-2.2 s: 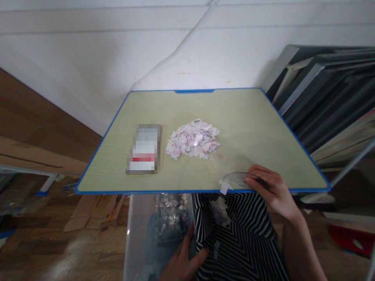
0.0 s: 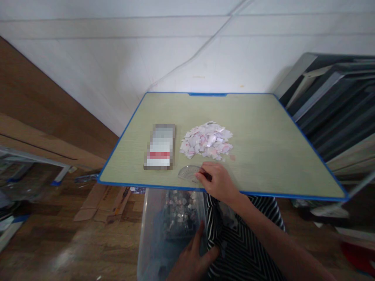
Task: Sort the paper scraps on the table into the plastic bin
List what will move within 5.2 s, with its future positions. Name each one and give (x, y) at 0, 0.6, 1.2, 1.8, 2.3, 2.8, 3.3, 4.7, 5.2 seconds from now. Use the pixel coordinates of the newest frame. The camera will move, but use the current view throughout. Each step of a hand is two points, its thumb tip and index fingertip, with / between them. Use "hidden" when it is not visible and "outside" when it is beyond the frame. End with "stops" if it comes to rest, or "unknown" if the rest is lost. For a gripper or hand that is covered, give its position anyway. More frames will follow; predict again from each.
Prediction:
clear plastic protractor: (191, 173) (184, 182) (246, 153) (227, 170) (213, 166) (221, 161) (218, 168) (191, 184) (193, 176)
small pink scrap: (233, 158) (233, 158) (233, 158) (213, 171) (200, 174) (200, 174) (200, 174) (177, 188) hidden
right hand: (197, 173)/(204, 181) (186, 183)/(193, 188) (253, 155)/(255, 164) (234, 171)/(239, 182) (219, 168)/(221, 178) (226, 162)/(228, 171) (224, 166)/(227, 177) (197, 181)/(202, 188) (198, 176)/(200, 183)

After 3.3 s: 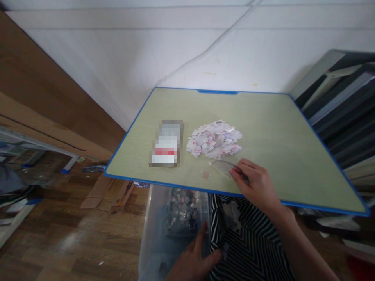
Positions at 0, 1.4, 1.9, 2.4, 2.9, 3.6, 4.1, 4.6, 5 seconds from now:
clear plastic protractor: (225, 169) (196, 183) (198, 176) (199, 174) (201, 172) (201, 173) (202, 175) (201, 174) (205, 171)
small pink scrap: (206, 174) (182, 187) hidden hidden hidden hidden hidden hidden hidden
left hand: (208, 267)/(223, 249) (206, 267)/(222, 249) (202, 264)/(222, 244) (200, 256)/(216, 238) (185, 132)/(180, 118) (160, 144)/(153, 127) (159, 146)/(152, 130) (154, 140)/(151, 131) (152, 139)/(153, 136)
right hand: (231, 168)/(235, 179) (202, 181)/(207, 189) (204, 176)/(206, 183) (207, 175)/(209, 182) (208, 171)/(211, 180) (208, 173)/(211, 182) (209, 173)/(211, 182) (209, 174)/(211, 183) (213, 170)/(216, 179)

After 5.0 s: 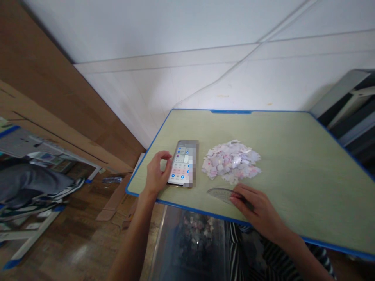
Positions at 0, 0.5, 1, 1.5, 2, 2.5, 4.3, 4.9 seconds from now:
clear plastic protractor: (223, 195) (265, 179) (261, 181) (264, 181) (258, 182) (258, 182) (259, 183) (255, 192)
left hand: (170, 159)/(171, 156) (171, 160)/(172, 157) (176, 164)/(179, 157) (170, 161)/(173, 156) stops
right hand: (231, 195)/(235, 206) (270, 185)/(269, 188) (268, 187)/(266, 188) (268, 186)/(265, 187) (266, 188)/(262, 189) (265, 188)/(261, 188) (266, 186)/(265, 191) (263, 192)/(265, 200)

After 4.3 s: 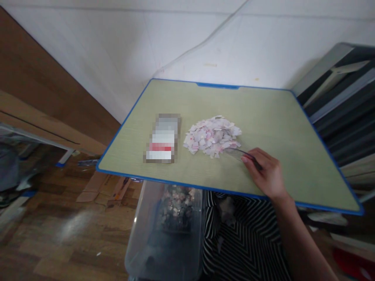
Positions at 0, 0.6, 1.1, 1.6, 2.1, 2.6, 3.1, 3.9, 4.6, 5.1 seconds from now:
clear plastic protractor: (237, 155) (233, 164) (235, 166) (238, 161) (242, 159) (242, 165) (241, 170) (249, 172) (231, 161) (228, 168)
small clump of white paper scraps: hidden (217, 162) (219, 161) (223, 160) (225, 160) (226, 162) (230, 168) (234, 172) (238, 180) (238, 180)
right hand: (243, 157)/(241, 162) (240, 163)/(241, 170) (243, 165)/(246, 173) (244, 163)/(247, 171) (245, 162)/(244, 168) (248, 164)/(250, 174) (252, 171)/(256, 180) (251, 170)/(256, 181) (235, 164)/(236, 173) (231, 173)/(230, 181)

